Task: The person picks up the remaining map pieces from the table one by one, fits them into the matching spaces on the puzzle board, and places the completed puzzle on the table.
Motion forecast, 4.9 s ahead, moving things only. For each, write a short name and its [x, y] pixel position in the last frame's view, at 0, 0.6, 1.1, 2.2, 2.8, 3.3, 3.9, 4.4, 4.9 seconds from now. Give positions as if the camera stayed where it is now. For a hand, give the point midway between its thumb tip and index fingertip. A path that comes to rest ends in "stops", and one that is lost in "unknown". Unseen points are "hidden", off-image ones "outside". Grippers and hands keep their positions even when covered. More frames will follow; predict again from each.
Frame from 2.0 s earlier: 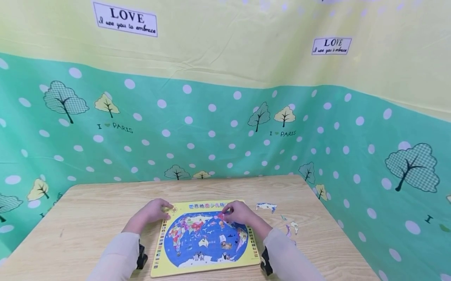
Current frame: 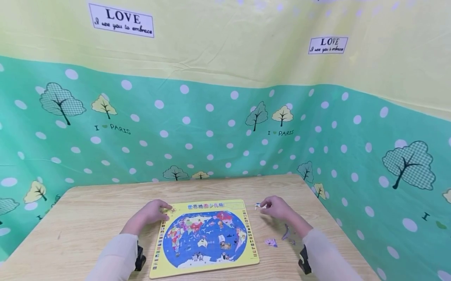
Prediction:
pink map puzzle piece: [271, 243] [271, 243] [271, 243] [270, 242] [268, 240] [267, 236] [262, 233] [254, 227] [244, 222]
right hand: [259, 212] [264, 222] [265, 236] [272, 246] [270, 245] [269, 242] [263, 238] [254, 232] [245, 227]

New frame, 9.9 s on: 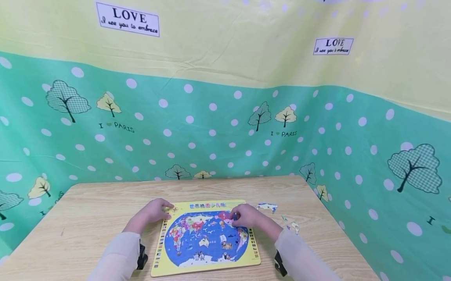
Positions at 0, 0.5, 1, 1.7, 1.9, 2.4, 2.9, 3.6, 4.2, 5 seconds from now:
right hand: [227, 224] [227, 226] [228, 226] [228, 225] [227, 225] [227, 225] [229, 224] [243, 217] [261, 214] [277, 215]

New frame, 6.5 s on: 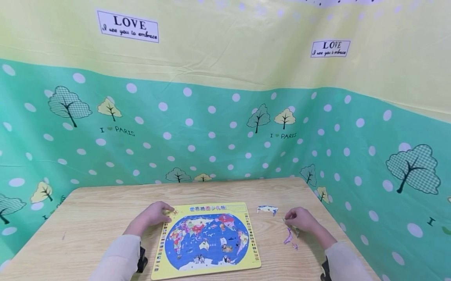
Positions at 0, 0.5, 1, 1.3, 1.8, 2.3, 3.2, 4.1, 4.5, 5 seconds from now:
small green map puzzle piece: [285, 221] [284, 221] [283, 220] [281, 220] [277, 220] [273, 220] [259, 219] [256, 218] stops
right hand: [285, 223] [285, 224] [284, 224] [282, 223] [279, 223] [274, 223] [260, 221] [255, 221] stops

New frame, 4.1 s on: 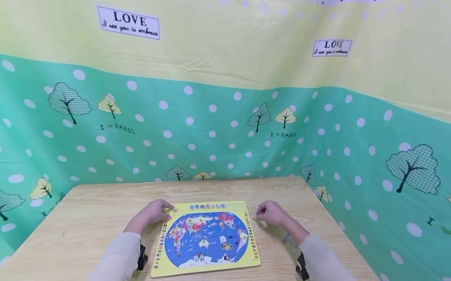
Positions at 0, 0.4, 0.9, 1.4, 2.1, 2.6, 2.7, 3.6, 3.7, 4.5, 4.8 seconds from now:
small green map puzzle piece: [256, 217] [255, 217] [255, 216] [253, 214] [249, 215] [245, 216] [245, 217] [235, 223] [235, 224] stops
right hand: [255, 219] [255, 219] [253, 217] [250, 217] [247, 218] [243, 220] [243, 221] [233, 227] [232, 228] stops

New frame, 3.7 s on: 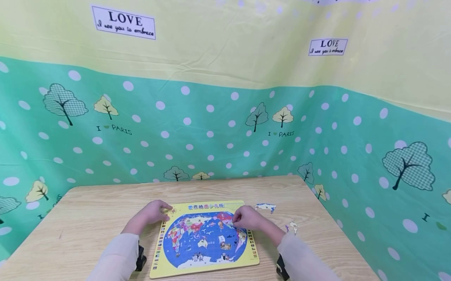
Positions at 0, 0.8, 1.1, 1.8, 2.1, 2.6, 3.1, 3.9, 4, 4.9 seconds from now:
right hand: [231, 228] [228, 230] [228, 229] [228, 229] [230, 226] [244, 217] [265, 215] [282, 221] [283, 223] [285, 231]

